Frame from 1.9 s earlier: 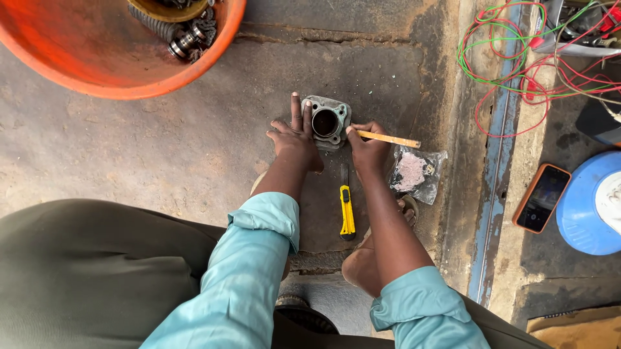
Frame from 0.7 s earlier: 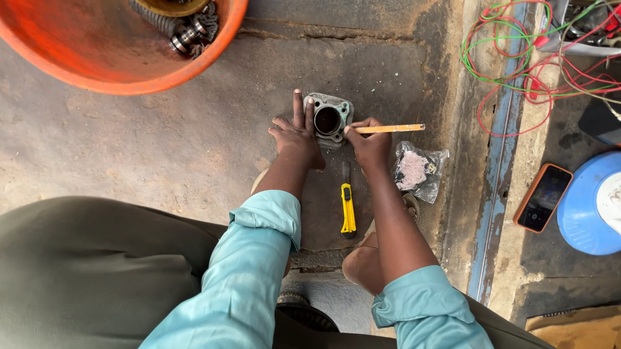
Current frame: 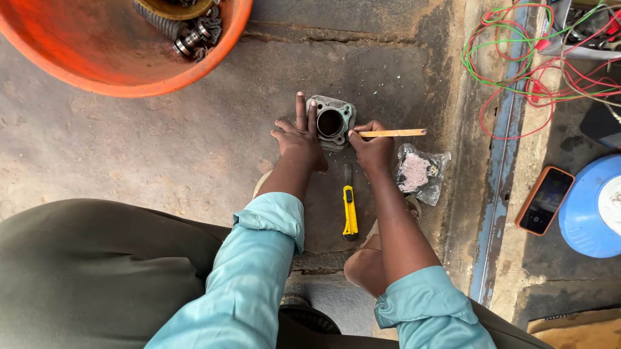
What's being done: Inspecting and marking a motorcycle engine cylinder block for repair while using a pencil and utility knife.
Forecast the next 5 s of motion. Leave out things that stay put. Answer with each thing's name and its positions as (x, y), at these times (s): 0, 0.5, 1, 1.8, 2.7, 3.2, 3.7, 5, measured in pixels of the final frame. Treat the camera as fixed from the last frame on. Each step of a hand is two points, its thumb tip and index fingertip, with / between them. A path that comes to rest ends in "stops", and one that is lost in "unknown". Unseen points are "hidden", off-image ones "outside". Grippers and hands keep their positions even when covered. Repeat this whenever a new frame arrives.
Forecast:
thin orange pencil-like blade: (390, 133) (386, 134) (385, 131) (384, 129) (385, 128) (378, 128) (384, 133) (390, 138)

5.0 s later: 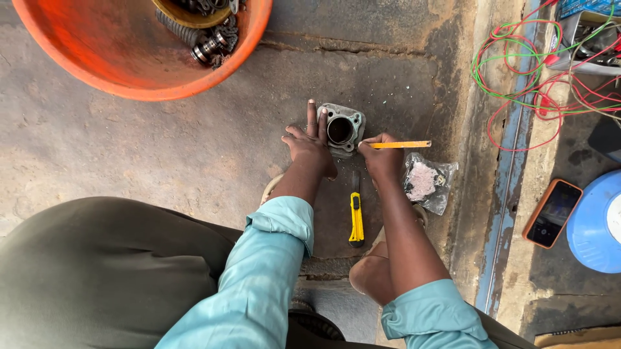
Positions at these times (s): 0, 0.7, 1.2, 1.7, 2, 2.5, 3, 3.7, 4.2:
grey metal engine cylinder block: (341, 130) (342, 129) (345, 129) (346, 128) (348, 131) (348, 139) (358, 133) (351, 134) (351, 135)
thin orange pencil-like blade: (398, 144) (390, 147) (386, 151) (414, 161) (405, 144) (381, 181) (377, 161) (367, 163) (368, 162)
left hand: (334, 178)/(321, 111) (336, 178)/(323, 111) (339, 179)/(323, 111) (336, 172)/(328, 109) (327, 163)/(327, 110) (337, 162)/(328, 121) (362, 154)/(353, 107) (362, 158)/(370, 115) (353, 163)/(357, 111)
right hand: (360, 145)/(365, 145) (356, 141)/(362, 144) (356, 144)/(363, 146) (391, 157)/(397, 159) (382, 155)/(384, 155) (388, 158)/(392, 144) (371, 158)/(377, 143) (365, 159)/(367, 147) (367, 157)/(368, 149)

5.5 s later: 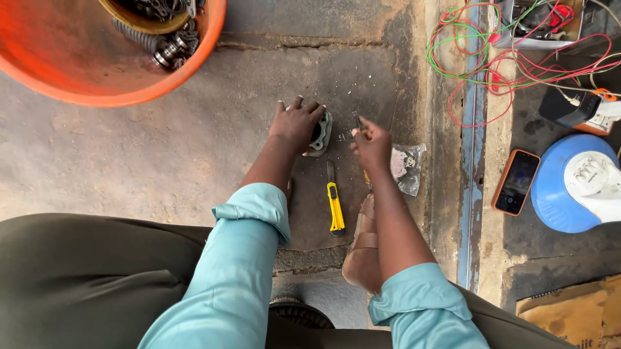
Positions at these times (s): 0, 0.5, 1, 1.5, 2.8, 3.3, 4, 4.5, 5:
grey metal engine cylinder block: (314, 132) (309, 127) (303, 122) stops
thin orange pencil-like blade: (365, 171) hidden hidden hidden (342, 90) (341, 92) (346, 102) (338, 95) (347, 95)
left hand: (302, 152)/(324, 105) (325, 156)/(291, 104) (296, 141)/(314, 95) (303, 160)/(302, 93) (300, 160)/(304, 96) (300, 159)/(305, 95) stops
right hand: (352, 132)/(361, 117) (333, 134)/(333, 118) (367, 113)/(363, 102) (332, 125)/(330, 122) (322, 118)/(324, 117) (320, 122)/(324, 122) (320, 128)/(323, 128) (319, 123)/(323, 121) (318, 121)/(320, 122)

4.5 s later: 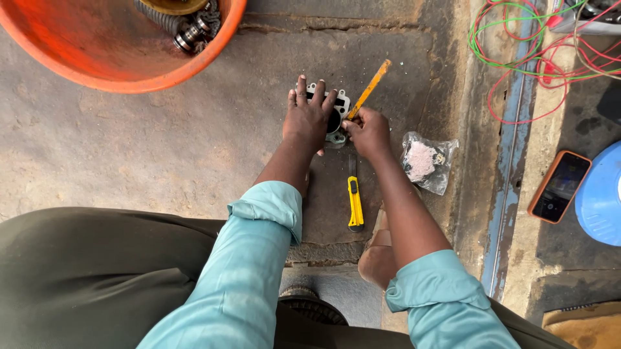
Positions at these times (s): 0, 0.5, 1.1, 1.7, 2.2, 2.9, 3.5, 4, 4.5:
thin orange pencil-like blade: (369, 90) (378, 91) (380, 93) (372, 94) (380, 109) (412, 114) (412, 123) stops
yellow utility knife: (354, 199) (354, 199) (354, 199) (354, 199) (354, 199) (354, 199) (372, 177) (366, 131) (363, 133)
left hand: (321, 154)/(335, 88) (320, 153)/(334, 87) (322, 149)/(336, 85) (321, 153)/(335, 90) (323, 156)/(336, 90) (325, 157)/(337, 89) (327, 153)/(324, 86) (327, 140)/(338, 89) (329, 146)/(336, 88)
right hand: (346, 118)/(350, 117) (345, 116)/(347, 118) (349, 117)/(353, 119) (347, 123)/(349, 121) (344, 122)/(351, 123) (377, 123)/(384, 126) (360, 142)/(366, 143) (354, 124)/(358, 106) (354, 128)/(355, 117)

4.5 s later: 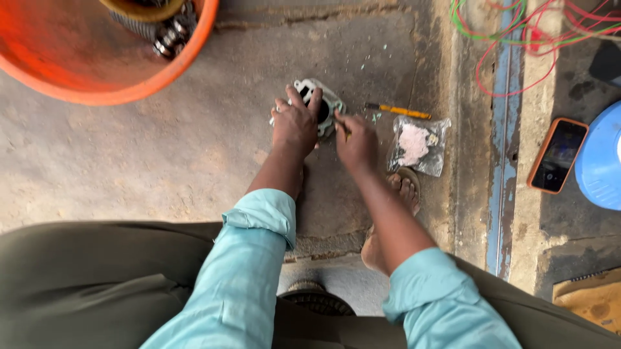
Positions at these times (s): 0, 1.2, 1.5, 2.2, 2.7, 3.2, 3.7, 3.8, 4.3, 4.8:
yellow utility knife: (345, 130) (351, 125) (351, 129) (356, 127) (342, 132) (340, 140) (336, 145) (339, 143) (339, 146) (339, 148)
right hand: (339, 124)/(338, 114) (340, 118)/(341, 110) (340, 123)/(340, 113) (342, 116)/(345, 100) (335, 125)/(335, 116) (332, 131)/(332, 122) (329, 135)/(331, 125) stops

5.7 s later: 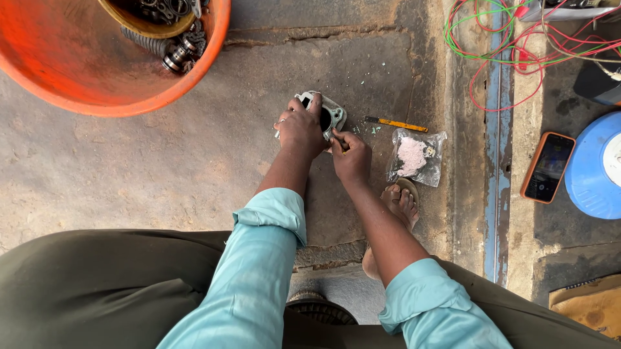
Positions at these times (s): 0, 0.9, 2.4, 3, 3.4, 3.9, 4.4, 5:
left hand: (332, 146)/(314, 92) (334, 145)/(315, 92) (335, 148)/(315, 92) (311, 130)/(314, 95) (330, 157)/(314, 94) stops

